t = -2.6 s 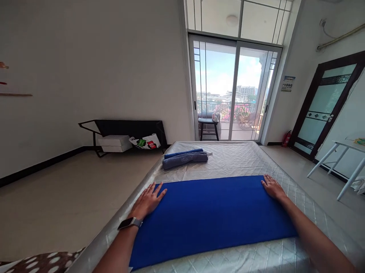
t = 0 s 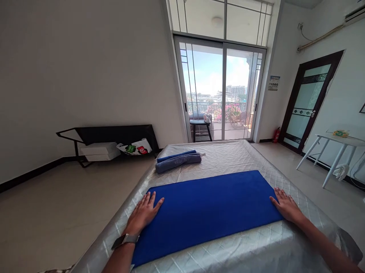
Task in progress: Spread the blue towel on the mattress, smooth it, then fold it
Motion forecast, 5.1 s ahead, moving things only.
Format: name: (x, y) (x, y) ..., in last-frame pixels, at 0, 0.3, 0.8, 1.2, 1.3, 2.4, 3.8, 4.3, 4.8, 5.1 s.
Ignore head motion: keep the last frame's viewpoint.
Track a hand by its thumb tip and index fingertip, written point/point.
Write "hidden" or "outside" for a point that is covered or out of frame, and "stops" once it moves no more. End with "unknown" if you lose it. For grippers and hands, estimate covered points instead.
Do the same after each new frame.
blue towel: (210, 209) (210, 209) (212, 210) (209, 204) (207, 204) (195, 210) (176, 222) (174, 226) (182, 212) (200, 187)
left hand: (159, 200)/(152, 193) (158, 204)/(157, 196) (153, 208)/(155, 201) (216, 203)/(216, 199) (248, 213)/(249, 209) (246, 203)/(245, 204) unknown
right hand: (269, 198)/(271, 188) (267, 180)/(264, 177) (256, 172)/(254, 170) (256, 172)/(254, 169) (256, 172)/(254, 169) (256, 172)/(255, 171) (154, 176)/(150, 177) (148, 190)/(148, 191) (199, 161)/(196, 161) (248, 144)/(244, 144)

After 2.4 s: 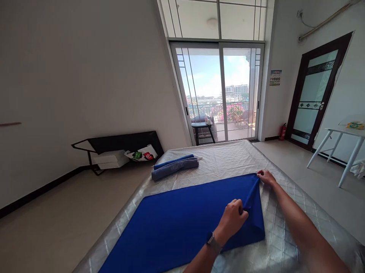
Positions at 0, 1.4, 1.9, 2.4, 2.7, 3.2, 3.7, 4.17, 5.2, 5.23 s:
blue towel: (191, 220) (170, 232) (169, 234) (169, 226) (189, 199) (206, 190) (199, 171) (196, 189) (217, 196) (217, 196)
right hand: (257, 174)/(256, 173) (146, 185)/(143, 186) (143, 200)/(142, 201) (183, 169)/(181, 169) (233, 147)/(230, 147) (247, 141)/(247, 143) (249, 139)/(253, 139) (246, 142)/(239, 140) (247, 145)/(254, 127) (245, 145)/(252, 128)

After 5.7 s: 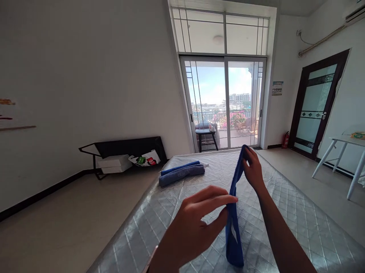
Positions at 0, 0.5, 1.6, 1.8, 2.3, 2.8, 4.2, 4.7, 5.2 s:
blue towel: (234, 209) (256, 191) (216, 231) stops
left hand: (224, 205)/(242, 202) (250, 204)/(263, 197) (173, 265)/(181, 261) (210, 213)/(213, 207) (197, 201)/(194, 194) (213, 203)/(213, 194) (212, 205)/(207, 196) (194, 204)/(187, 196) (198, 201)/(193, 193)
right hand: (242, 157)/(242, 146) (246, 146)/(245, 137) (230, 199)/(232, 190) (228, 197)/(232, 188) (229, 197)/(233, 188) stops

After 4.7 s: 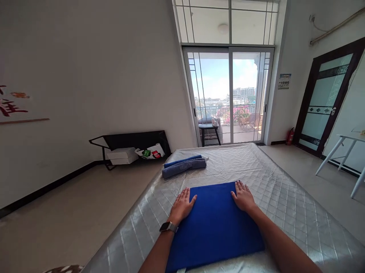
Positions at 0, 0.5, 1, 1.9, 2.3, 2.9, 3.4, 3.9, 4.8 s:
left hand: (195, 196)/(189, 188) (199, 193)/(195, 185) (228, 192)/(228, 183) (194, 195)/(189, 188) (194, 195)/(189, 187) (223, 212)/(220, 198) (193, 198)/(188, 190) (230, 207)/(228, 196) (193, 223)/(190, 209)
right hand: (231, 190)/(235, 181) (231, 189)/(235, 181) (232, 190)/(235, 181) (232, 194)/(236, 184) (233, 200)/(237, 189) stops

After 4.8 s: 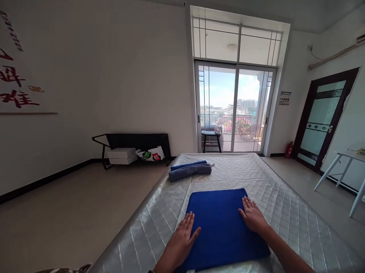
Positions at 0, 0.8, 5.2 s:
left hand: (199, 227)/(195, 214) (227, 230)/(221, 214) unknown
right hand: (239, 208)/(242, 198) (247, 232)/(248, 216) unknown

